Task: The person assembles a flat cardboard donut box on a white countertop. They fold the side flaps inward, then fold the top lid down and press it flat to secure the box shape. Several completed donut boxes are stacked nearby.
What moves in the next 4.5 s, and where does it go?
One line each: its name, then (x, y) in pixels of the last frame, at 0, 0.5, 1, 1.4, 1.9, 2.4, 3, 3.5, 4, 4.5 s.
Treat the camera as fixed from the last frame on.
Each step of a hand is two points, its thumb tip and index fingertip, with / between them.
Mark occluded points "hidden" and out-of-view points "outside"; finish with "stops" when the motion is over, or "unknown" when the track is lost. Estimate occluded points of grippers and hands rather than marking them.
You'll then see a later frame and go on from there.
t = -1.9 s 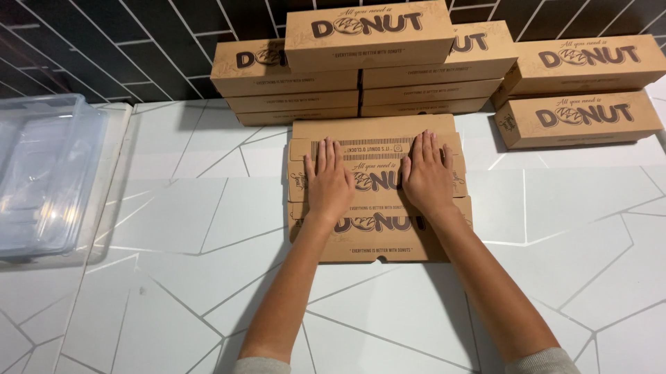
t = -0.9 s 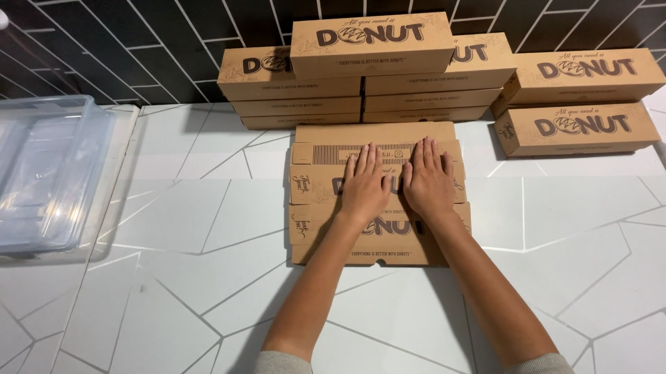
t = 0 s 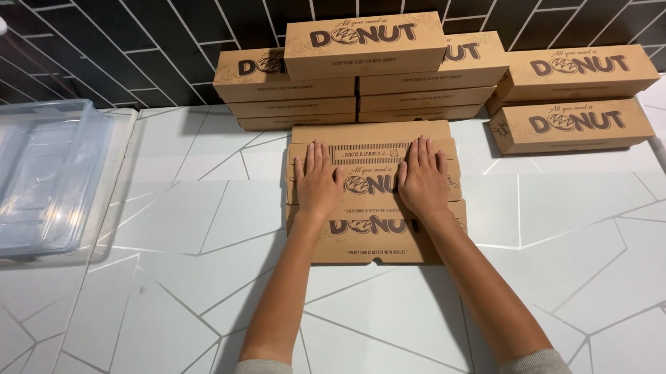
left hand: (341, 167)/(325, 147) (352, 170)/(329, 146) (337, 174)/(330, 148) (337, 173)/(329, 147) (336, 175)/(329, 147) (336, 175)/(329, 148) (336, 176)/(329, 149) (399, 178)/(398, 154) (348, 171)/(338, 149) (336, 170)/(321, 147)
right hand: (402, 162)/(413, 144) (401, 162)/(412, 143) (357, 170)/(360, 147) (351, 175)/(352, 152) (363, 172)/(368, 150) (367, 174)/(373, 153) (398, 163)/(410, 144) (406, 162)/(418, 143) stops

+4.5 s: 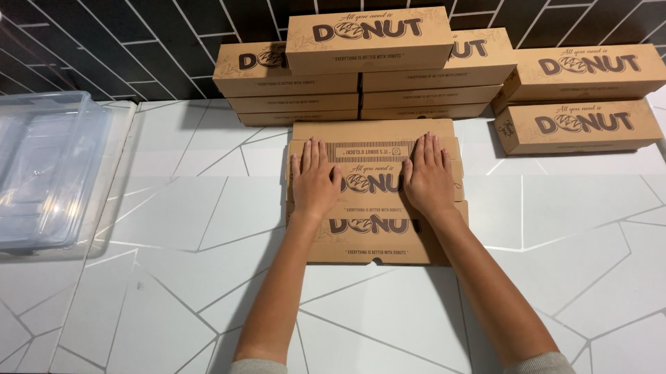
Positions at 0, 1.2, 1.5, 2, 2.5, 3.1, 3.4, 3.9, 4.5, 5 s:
left hand: (337, 166)/(323, 143) (340, 169)/(333, 146) (340, 169)/(333, 145) (341, 170)/(334, 146) (342, 170)/(334, 146) (376, 178)/(371, 152) (388, 175)/(380, 151) (374, 175)/(366, 150) (367, 174)/(357, 148) (345, 171)/(335, 147)
right hand: (407, 161)/(419, 139) (382, 166)/(390, 144) (354, 175)/(353, 152) (359, 175)/(360, 151) (366, 173)/(376, 150) (401, 164)/(413, 143) (401, 164)/(412, 142) (401, 164)/(412, 143) (402, 164)/(412, 143) (357, 174)/(359, 150)

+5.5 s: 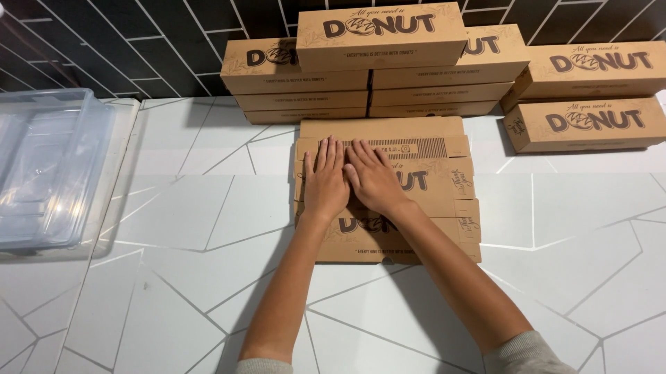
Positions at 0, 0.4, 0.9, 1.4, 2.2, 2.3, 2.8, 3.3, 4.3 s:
left hand: (343, 171)/(341, 143) (347, 168)/(341, 144) (348, 167)/(342, 143) (347, 168)/(341, 144) (379, 165)/(365, 143) (399, 169)/(388, 144) (381, 165)/(367, 143) (346, 167)/(334, 143) (345, 165)/(335, 141)
right hand: (345, 167)/(348, 148) (396, 161)/(406, 142) (412, 157)/(424, 139) (417, 155)/(427, 135) (415, 156)/(424, 135) (414, 156)/(424, 136) (415, 156)/(424, 136) (414, 157)/(424, 136) (364, 169)/(369, 145)

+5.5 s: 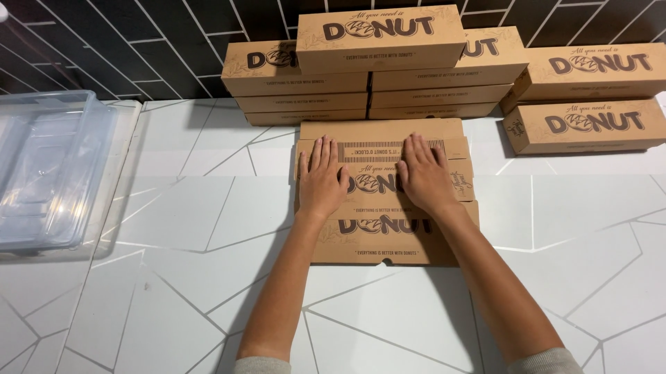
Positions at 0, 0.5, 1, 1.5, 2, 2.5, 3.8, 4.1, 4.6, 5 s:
left hand: (346, 166)/(336, 142) (346, 166)/(335, 142) (346, 167)/(335, 142) (346, 167)/(334, 143) (382, 173)/(376, 147) (372, 172)/(362, 148) (351, 167)/(332, 145) (364, 172)/(347, 148) (345, 168)/(335, 144) (340, 168)/(334, 144)
right hand: (397, 162)/(406, 140) (403, 163)/(414, 142) (396, 167)/(405, 145) (391, 164)/(401, 143) (412, 157)/(422, 136) (412, 158)/(422, 137) (411, 158)/(421, 137) (412, 158)/(422, 137) (361, 173)/(367, 149) (371, 167)/(379, 144)

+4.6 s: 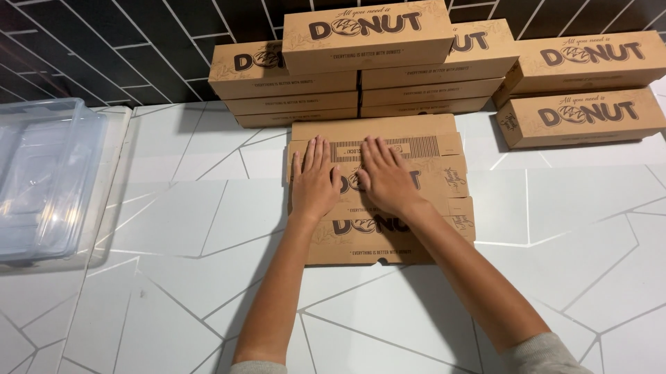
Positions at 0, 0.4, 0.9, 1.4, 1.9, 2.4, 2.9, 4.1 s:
right hand: (355, 170)/(361, 146) (365, 165)/(373, 141) (370, 164)/(379, 141) (367, 162)/(377, 139) (370, 159)/(381, 138) (376, 159)/(387, 138) (394, 159)/(402, 136) (379, 158)/(391, 136)

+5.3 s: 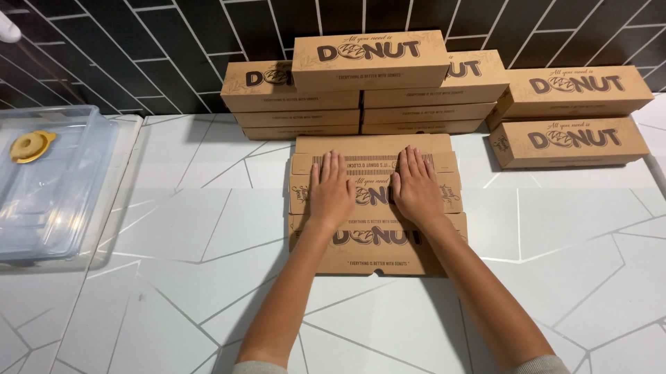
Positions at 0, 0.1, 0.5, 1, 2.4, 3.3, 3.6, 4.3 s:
left hand: (352, 179)/(343, 157) (371, 185)/(364, 160) (343, 179)/(332, 157) stops
right hand: (393, 175)/(401, 153) (394, 174)/(401, 152) (394, 174)/(402, 153) (392, 175)/(402, 153) (350, 187)/(360, 161) (380, 180)/(395, 160) (370, 185)/(379, 163) (393, 176)/(408, 156)

